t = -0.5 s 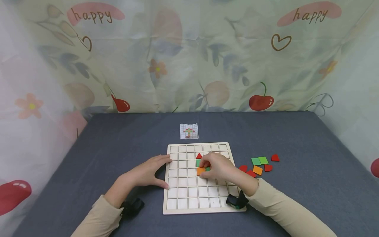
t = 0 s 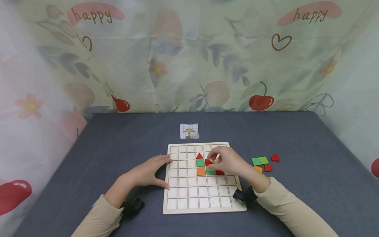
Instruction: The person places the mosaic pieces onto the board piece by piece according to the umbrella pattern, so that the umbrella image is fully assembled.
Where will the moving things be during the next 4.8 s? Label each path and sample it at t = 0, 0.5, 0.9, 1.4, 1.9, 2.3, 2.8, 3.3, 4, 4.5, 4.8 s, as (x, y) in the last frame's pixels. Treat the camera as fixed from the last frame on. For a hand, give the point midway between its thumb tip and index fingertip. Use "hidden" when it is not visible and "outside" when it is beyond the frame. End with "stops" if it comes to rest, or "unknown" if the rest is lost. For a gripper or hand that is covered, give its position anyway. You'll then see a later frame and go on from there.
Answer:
green square tile: (256, 161) (256, 161) (256, 161) (256, 161) (255, 160) (246, 157) (236, 158) (225, 161) (214, 163) (204, 166) (200, 169)
right hand: (207, 163) (231, 154) (246, 154) (254, 159) (253, 159) (245, 157) (235, 158) (225, 161) (214, 163) (204, 165) (200, 168)

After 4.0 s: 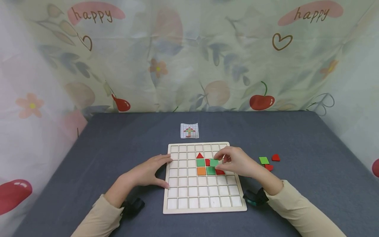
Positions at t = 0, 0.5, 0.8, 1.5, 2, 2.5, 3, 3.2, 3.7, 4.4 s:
green square tile: (214, 163) (205, 165) (200, 169) (194, 171) stops
right hand: (214, 163) (205, 165) (200, 168) (194, 170) (193, 170) (195, 168) (219, 154) (227, 153) (239, 165) (240, 166)

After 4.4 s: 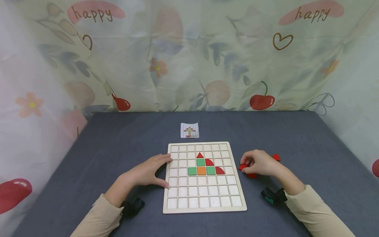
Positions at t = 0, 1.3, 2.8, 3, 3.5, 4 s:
red quarter-circle tile: (243, 167) (226, 156) (197, 161) (195, 162) (192, 162) (192, 162)
right hand: (240, 166) (225, 157) (196, 161) (194, 162) stops

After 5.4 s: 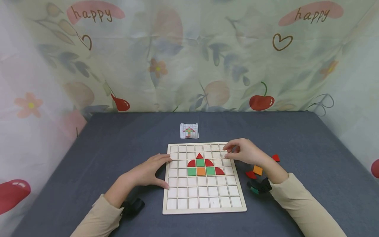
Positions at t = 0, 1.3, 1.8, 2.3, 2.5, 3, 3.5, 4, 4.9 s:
red quarter-circle tile: (251, 174) (248, 168) (242, 160) (235, 158) (232, 159) (223, 161) (214, 164) (207, 165) (194, 166)
right hand: (223, 153) (245, 169) (238, 161) (231, 159) (229, 159) (220, 162) (211, 164) (204, 165) (190, 167)

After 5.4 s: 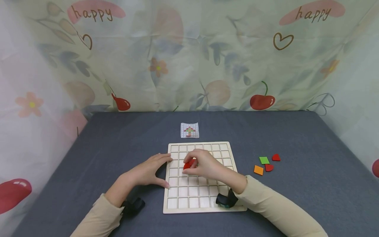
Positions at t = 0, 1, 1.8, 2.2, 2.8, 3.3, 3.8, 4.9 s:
lime green square tile: (264, 160) (264, 160) (264, 160) (264, 160) (264, 160) (264, 160) (264, 159) (241, 156)
right hand: (184, 167) (181, 171) (183, 170) (196, 161) (235, 152) (255, 157) (257, 159) (236, 157)

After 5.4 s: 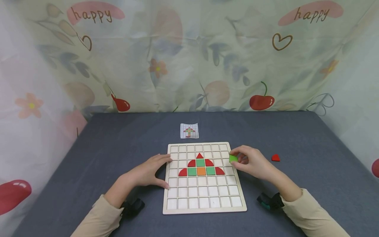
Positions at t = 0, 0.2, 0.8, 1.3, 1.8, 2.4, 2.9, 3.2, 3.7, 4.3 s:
lime green square tile: (233, 159) (231, 159) (220, 164) (212, 171) (207, 177) (203, 180) stops
right hand: (229, 158) (227, 159) (218, 164) (211, 171) (205, 176) (201, 179) (201, 179) (205, 175) (232, 160) (251, 168)

